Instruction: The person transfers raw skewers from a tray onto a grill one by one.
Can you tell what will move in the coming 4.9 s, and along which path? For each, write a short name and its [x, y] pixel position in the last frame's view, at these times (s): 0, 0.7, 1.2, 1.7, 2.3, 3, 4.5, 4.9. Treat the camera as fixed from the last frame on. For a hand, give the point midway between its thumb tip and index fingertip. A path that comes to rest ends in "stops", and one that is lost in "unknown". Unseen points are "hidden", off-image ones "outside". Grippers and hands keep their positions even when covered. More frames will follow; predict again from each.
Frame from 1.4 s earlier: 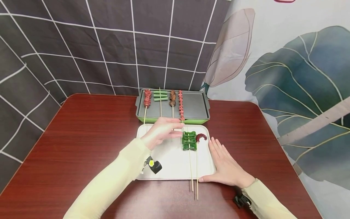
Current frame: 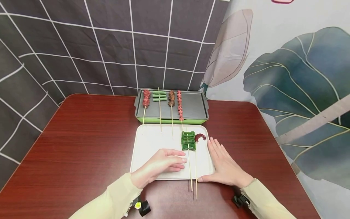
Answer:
green pepper skewer: [188, 142] [188, 142] [188, 142] [189, 143] [188, 142] [188, 142] [198, 134] [200, 126]
left hand: [188, 158] [193, 168] [192, 167] [193, 167] [193, 168] [191, 171] [196, 169] [198, 161]

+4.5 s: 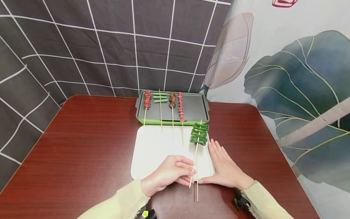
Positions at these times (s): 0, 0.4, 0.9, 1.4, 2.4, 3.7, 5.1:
green pepper skewer: [199, 136] [201, 127] [197, 113] [195, 100] [189, 101] stops
left hand: [197, 170] [199, 162] [200, 146] [200, 128] [196, 119] [199, 125] [198, 186]

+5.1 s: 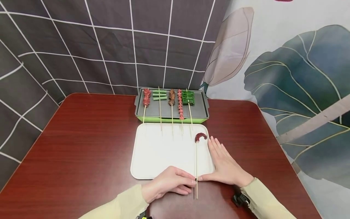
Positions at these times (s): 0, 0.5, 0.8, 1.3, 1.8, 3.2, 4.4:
dark red octopus tentacle skewer: [198, 137] [198, 137] [198, 138] [198, 137] [198, 136] [205, 107] [203, 81]
left hand: [198, 183] [201, 189] [202, 188] [201, 186] [200, 184] [206, 159] [215, 122]

